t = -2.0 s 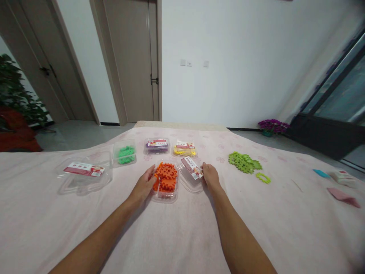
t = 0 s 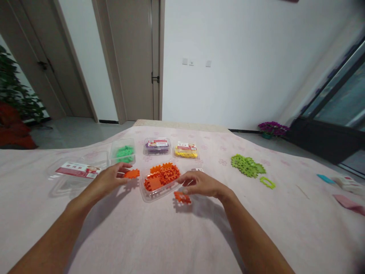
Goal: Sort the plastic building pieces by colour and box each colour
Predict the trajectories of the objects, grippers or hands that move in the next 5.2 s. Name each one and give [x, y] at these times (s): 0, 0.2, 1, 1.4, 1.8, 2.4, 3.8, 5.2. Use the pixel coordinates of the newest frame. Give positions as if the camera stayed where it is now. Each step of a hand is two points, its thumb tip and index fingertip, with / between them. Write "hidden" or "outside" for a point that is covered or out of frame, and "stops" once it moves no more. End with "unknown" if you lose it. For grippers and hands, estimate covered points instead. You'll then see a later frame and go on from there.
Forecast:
clear box of orange pieces: [161, 182] [161, 182] [161, 182] [169, 191] [165, 190] [153, 197] [164, 199] [162, 199]
clear lid with white and brown label: [197, 171] [196, 172] [195, 174] [196, 177] [193, 184] [162, 179] [164, 187] [163, 183]
solid orange square piece: [132, 174] [130, 183] [126, 184] stops
orange lattice square piece: [182, 198] [181, 215] stops
left hand: [134, 179]/[132, 169] [135, 175]/[134, 170] [165, 185]/[167, 173] [168, 204]/[176, 182] [151, 175]/[151, 165] [154, 174]/[154, 166] [154, 180]/[150, 177] [152, 175]/[153, 172]
right hand: [182, 188]/[178, 181] [179, 177]/[176, 169] [189, 175]/[192, 165] [194, 185]/[196, 173] [190, 176]/[187, 160] [168, 198]/[155, 192] [178, 175]/[178, 181] [180, 172]/[175, 172]

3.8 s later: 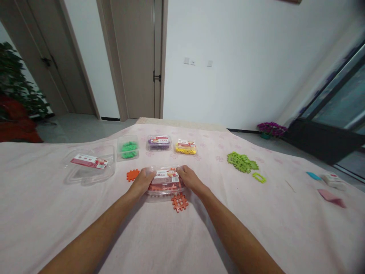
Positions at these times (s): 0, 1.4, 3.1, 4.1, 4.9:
clear box of orange pieces: [165, 188] [164, 187] [164, 178] [166, 180] [167, 181]
clear lid with white and brown label: [166, 177] [165, 174] [194, 167] stops
clear lid with red and white label: [90, 161] [90, 161] [158, 170] [166, 171] [167, 172]
left hand: [156, 172]/[153, 170] [156, 166]/[156, 165] [146, 163]/[144, 155] [158, 163]/[156, 159] [155, 163]/[156, 158]
right hand: [178, 168]/[178, 174] [180, 165]/[175, 166] [205, 163]/[204, 158] [183, 165]/[180, 161] [180, 164]/[177, 166]

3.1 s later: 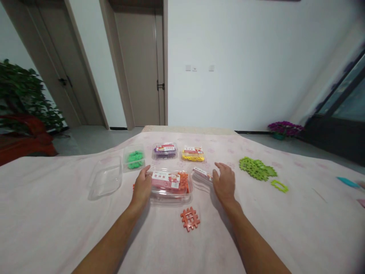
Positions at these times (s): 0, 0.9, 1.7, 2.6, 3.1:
clear lid with red and white label: [164, 180] [173, 181] stops
left hand: [152, 174]/[150, 165] [164, 174]/[162, 169] [161, 174]/[162, 168] [160, 175]/[159, 169] [160, 178]/[159, 179]
right hand: [214, 172]/[213, 166] [191, 174]/[187, 170] [188, 174]/[184, 176] [189, 177]/[188, 183] unknown

